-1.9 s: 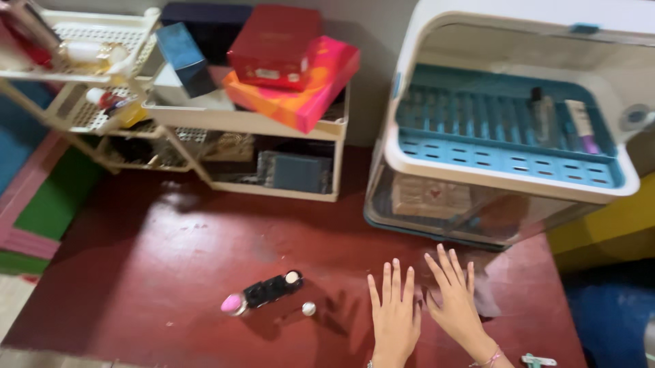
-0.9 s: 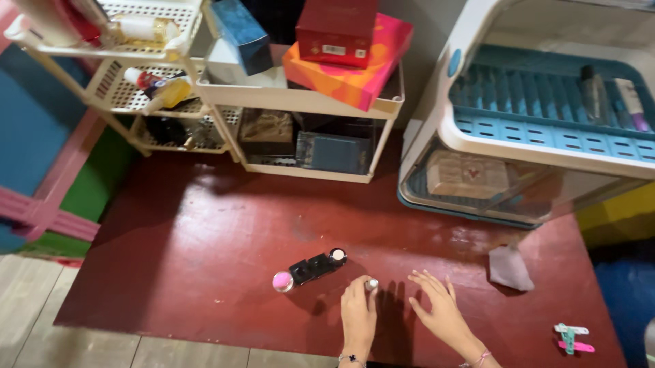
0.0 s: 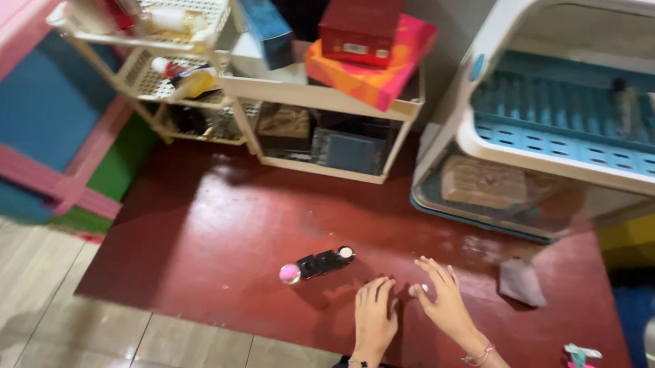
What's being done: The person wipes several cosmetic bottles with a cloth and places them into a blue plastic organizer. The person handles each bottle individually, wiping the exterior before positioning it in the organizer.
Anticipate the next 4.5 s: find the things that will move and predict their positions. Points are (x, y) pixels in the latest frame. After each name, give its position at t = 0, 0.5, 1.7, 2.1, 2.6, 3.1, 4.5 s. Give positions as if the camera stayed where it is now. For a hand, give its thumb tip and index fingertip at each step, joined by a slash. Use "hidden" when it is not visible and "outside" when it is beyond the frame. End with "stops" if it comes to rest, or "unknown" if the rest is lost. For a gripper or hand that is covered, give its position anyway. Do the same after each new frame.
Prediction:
glass perfume bottle with pink heart cap: (291, 274) (291, 274) (391, 269) (453, 263) (501, 267) (515, 256) (532, 258)
mauve-gray cloth: (521, 282) (521, 282) (521, 282) (521, 282) (513, 277) (518, 270) (539, 266)
left hand: (393, 303)/(391, 282) (300, 286)/(274, 267) (399, 292)/(375, 245) (460, 295)/(442, 230) (502, 296)/(492, 240) (517, 289)/(502, 231) (533, 288)/(519, 235)
right hand: (416, 289)/(417, 263) (361, 289)/(359, 262) (405, 276)/(397, 265) (462, 276)/(451, 265) (497, 292)/(510, 267) (524, 268)/(513, 259) (535, 266)/(527, 253)

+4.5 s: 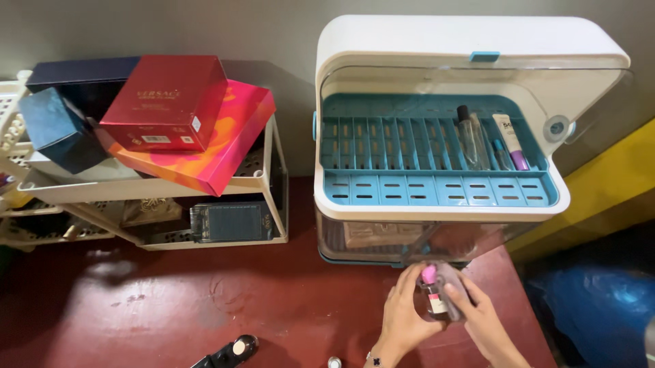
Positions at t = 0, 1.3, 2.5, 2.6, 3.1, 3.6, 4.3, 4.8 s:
glass perfume bottle with pink heart cap: (434, 292) (450, 303) (430, 316) (431, 314) (422, 299) (422, 326) (427, 335) (430, 342)
mauve-gray cloth: (452, 289) (470, 306) (434, 300) (435, 296) (430, 291) (427, 307) (426, 320) (438, 326)
left hand: (447, 321)/(423, 265) (455, 337)/(439, 271) (448, 338)/(419, 278) (448, 333)/(421, 276) (429, 310)/(416, 265) (442, 346)/(410, 283) (435, 343)/(409, 292) outside/(417, 306)
right hand: (451, 288)/(445, 272) (471, 292)/(459, 282) (428, 305)/(426, 276) (430, 298)/(427, 271) (425, 304)/(428, 273) (424, 303)/(426, 278) (420, 347)/(414, 315) (439, 315)/(429, 300)

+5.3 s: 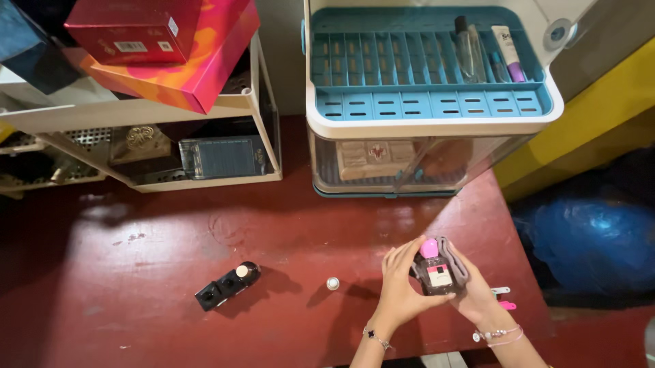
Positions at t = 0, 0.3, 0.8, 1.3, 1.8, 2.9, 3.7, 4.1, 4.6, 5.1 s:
glass perfume bottle with pink heart cap: (436, 269) (424, 263) (429, 275) (419, 267) (413, 254) (414, 239) (432, 199) (437, 138) (416, 147) (411, 157)
mauve-gray cloth: (455, 266) (444, 273) (440, 258) (434, 257) (432, 253) (441, 251) (458, 214) (458, 172) (432, 150) (438, 135)
left hand: (449, 299)/(421, 240) (433, 292)/(414, 233) (433, 301)/(420, 244) (428, 297)/(409, 239) (423, 279)/(404, 226) (423, 269)/(402, 211) (440, 233)/(421, 167) (448, 180)/(433, 103) (422, 175)/(426, 114) (430, 189)/(420, 113)
right hand: (454, 245)/(432, 246) (433, 268)/(432, 250) (426, 255)/(421, 245) (424, 244)/(418, 238) (448, 232)/(421, 225) (452, 231)/(434, 227) (456, 189)/(444, 181) (457, 180)/(466, 133) (420, 166)/(437, 124) (432, 139)/(445, 99)

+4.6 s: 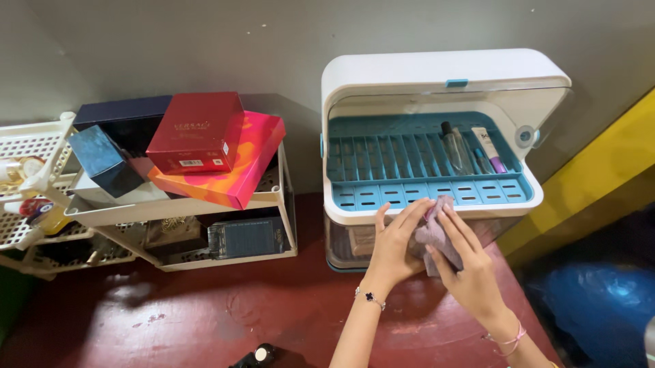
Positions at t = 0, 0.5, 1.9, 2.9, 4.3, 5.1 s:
glass perfume bottle with pink heart cap: (425, 231) (421, 239) (423, 242) (426, 238) (432, 249) (433, 266)
mauve-gray cloth: (439, 235) (443, 221) (437, 232) (443, 233) (450, 253) (448, 271)
left hand: (433, 255)/(430, 204) (441, 268)/(425, 203) (429, 252)/(428, 202) (431, 261)/(432, 207) (443, 284)/(436, 224) (430, 293)/(433, 239)
right hand: (430, 249)/(441, 214) (437, 225)/(445, 192) (432, 252)/(436, 215) (441, 247)/(447, 209) (450, 265)/(462, 226) (443, 287)/(451, 246)

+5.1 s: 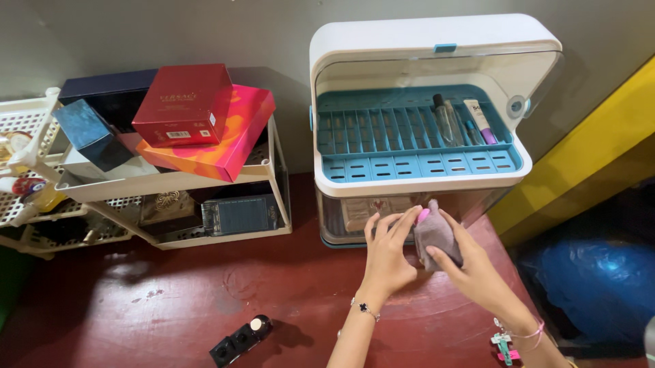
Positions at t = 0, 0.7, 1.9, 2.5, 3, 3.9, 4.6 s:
glass perfume bottle with pink heart cap: (422, 233) (430, 238) (430, 232) (417, 229) (428, 236) (440, 241) (426, 238)
mauve-gray cloth: (436, 237) (442, 220) (448, 230) (432, 233) (446, 234) (459, 243) (449, 241)
left hand: (418, 259)/(421, 207) (437, 272)/(418, 209) (446, 266)/(417, 206) (415, 255)/(415, 208) (444, 272)/(418, 209) (454, 279)/(426, 214) (444, 265)/(414, 207)
right hand: (431, 252)/(439, 213) (444, 218)/(426, 219) (448, 218)/(425, 220) (422, 247)/(432, 209) (441, 224)/(429, 221) (451, 233)/(436, 239) (435, 250)/(437, 221)

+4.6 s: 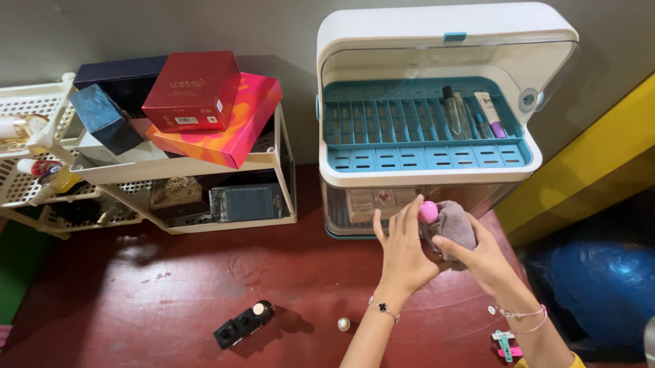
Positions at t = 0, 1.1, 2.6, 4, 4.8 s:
glass perfume bottle with pink heart cap: (431, 229) (426, 224) (439, 239) stops
left hand: (448, 256)/(420, 197) (439, 256)/(419, 200) (453, 274)/(432, 208) (453, 282)/(435, 212) (451, 277)/(432, 211)
right hand: (439, 241)/(443, 213) (430, 237)/(442, 205) (458, 216)/(438, 212) (461, 232)/(448, 227) (458, 216)/(441, 213)

